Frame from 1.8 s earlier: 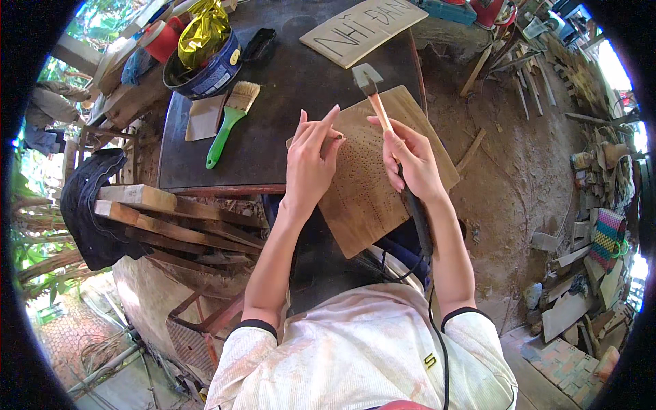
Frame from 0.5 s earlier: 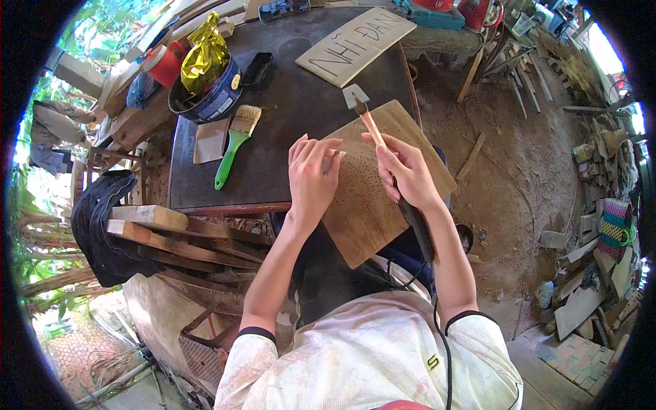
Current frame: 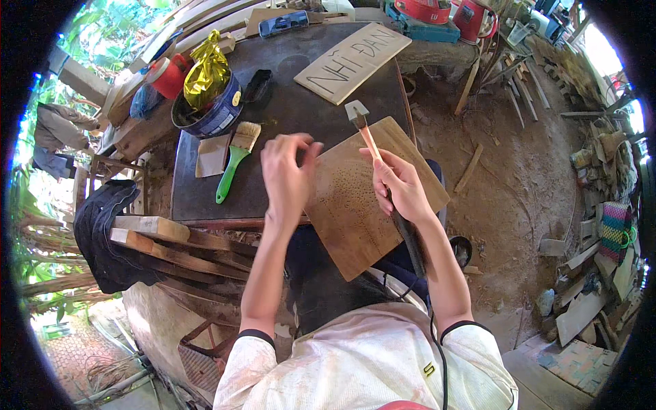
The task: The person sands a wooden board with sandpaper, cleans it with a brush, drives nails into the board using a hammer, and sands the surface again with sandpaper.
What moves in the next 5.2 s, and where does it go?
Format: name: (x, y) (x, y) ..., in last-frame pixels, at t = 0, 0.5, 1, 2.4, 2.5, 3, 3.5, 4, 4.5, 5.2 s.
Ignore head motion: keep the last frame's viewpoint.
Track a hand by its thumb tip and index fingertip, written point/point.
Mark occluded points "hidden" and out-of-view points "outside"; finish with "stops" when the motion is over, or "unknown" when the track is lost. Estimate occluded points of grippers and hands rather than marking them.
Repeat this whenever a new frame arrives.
claw hammer with black and orange handle: (391, 190) (394, 183) (348, 137) (298, 113) stops
folded sandpaper piece: (212, 156) (212, 156) (212, 156) (215, 147) (219, 142) (338, 213) (353, 190) (362, 145) (335, 163) (369, 144)
small metal nail: (329, 151) (323, 131) stops
left hand: (320, 151)/(310, 147) (407, 241)/(394, 226) (343, 173)/(359, 164) (226, 157)/(219, 157) (222, 155)/(218, 155) (323, 217)/(321, 210) (343, 245)/(300, 188) unknown
right hand: (376, 158)/(359, 152) (392, 149)/(379, 136) (378, 161)/(372, 139) (377, 160)/(363, 151) (376, 162)/(362, 152) (347, 232)/(324, 202) (354, 208)/(336, 173) (338, 157)/(357, 117) (322, 187)/(327, 141) (340, 161)/(356, 114)

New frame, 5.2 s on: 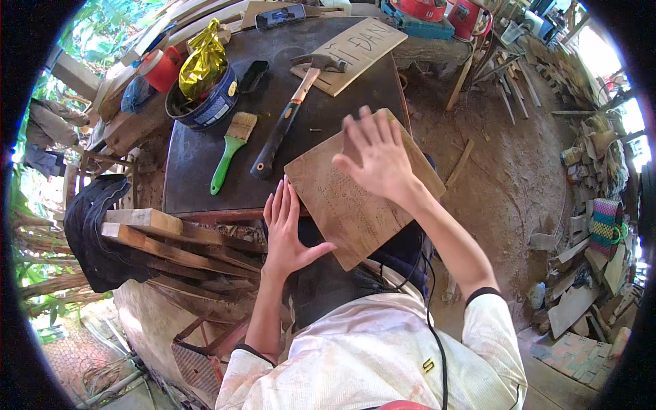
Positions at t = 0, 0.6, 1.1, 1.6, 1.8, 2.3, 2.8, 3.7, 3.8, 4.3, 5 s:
folded sandpaper piece: (361, 143) (364, 148) (348, 210) (390, 186) (391, 206) (377, 222) (382, 205) (352, 184) (381, 144) (330, 164) (383, 129)
right hand: (331, 160)/(348, 113) (338, 173)/(349, 125) (333, 244)/(336, 185) (369, 221)/(383, 170) (381, 231)/(395, 179) (369, 247)/(386, 191) (343, 240)/(368, 179) (324, 237)/(319, 179) (335, 185)/(342, 133) (306, 226)/(295, 172) (350, 159)/(355, 119)

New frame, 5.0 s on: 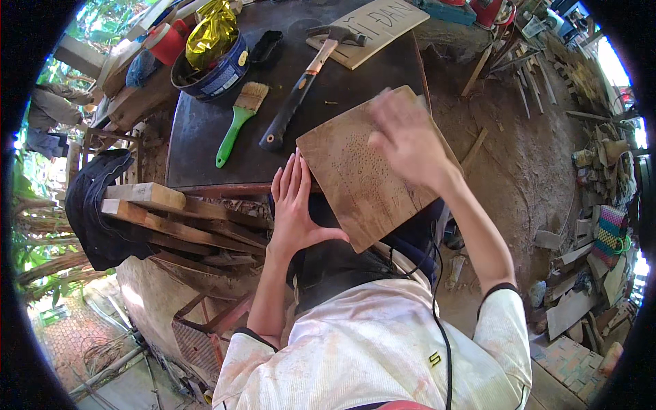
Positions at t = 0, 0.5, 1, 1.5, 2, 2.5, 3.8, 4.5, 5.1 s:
square wooden board with nail holes: (376, 166) (381, 162) (376, 165) (378, 159) (385, 151) (389, 148) (384, 149) (414, 138) (450, 127)
folded sandpaper piece: (400, 115) (359, 185) (408, 180) (427, 171) (393, 171) (347, 143) (426, 140) hidden hidden
left hand: (349, 239)/(301, 157) (350, 239)/(304, 158) (349, 240)/(301, 158) (352, 236)/(302, 152) (357, 229)/(314, 145) (355, 229)/(291, 145) (360, 227)/(292, 140) (346, 209)/(294, 134) (354, 195)/(317, 130)
right hand: (364, 144)/(371, 102) (347, 239)/(332, 190) (365, 221)/(380, 163) (403, 202)/(419, 151) (375, 203)/(385, 146) (330, 173)/(341, 116) (394, 194)/(405, 135) (451, 172)/(451, 152) (484, 158)/(483, 148)

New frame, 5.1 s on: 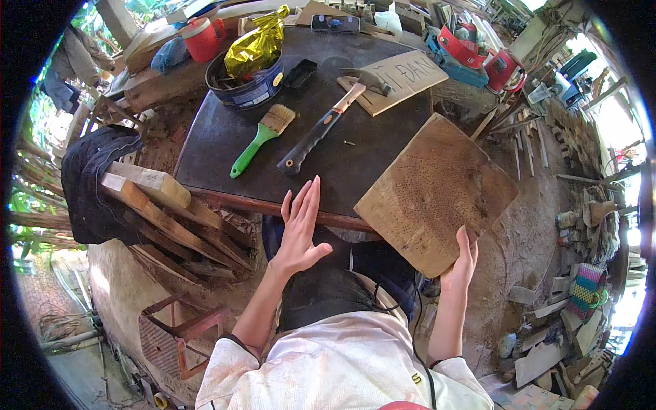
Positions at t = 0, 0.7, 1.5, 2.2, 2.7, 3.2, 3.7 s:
square wooden board with nail holes: (436, 195) (411, 209) (409, 208) (406, 207) (402, 205) (394, 205) (404, 203)
folded sandpaper piece: hidden hidden (425, 275) (452, 246) (444, 250) (421, 171) (362, 198)
left hand: (337, 249)/(315, 181) (353, 248)/(323, 181) (357, 238)/(344, 189) (350, 225)/(339, 186) (348, 216)/(334, 180) (361, 234)/(328, 179) (363, 253)/(323, 181)
right hand: (461, 228)/(462, 217) (434, 240)/(430, 232) (432, 256)/(424, 244) (460, 229)/(460, 244) (462, 235)/(462, 251) (379, 210)/(408, 169) (348, 221)/(357, 173)

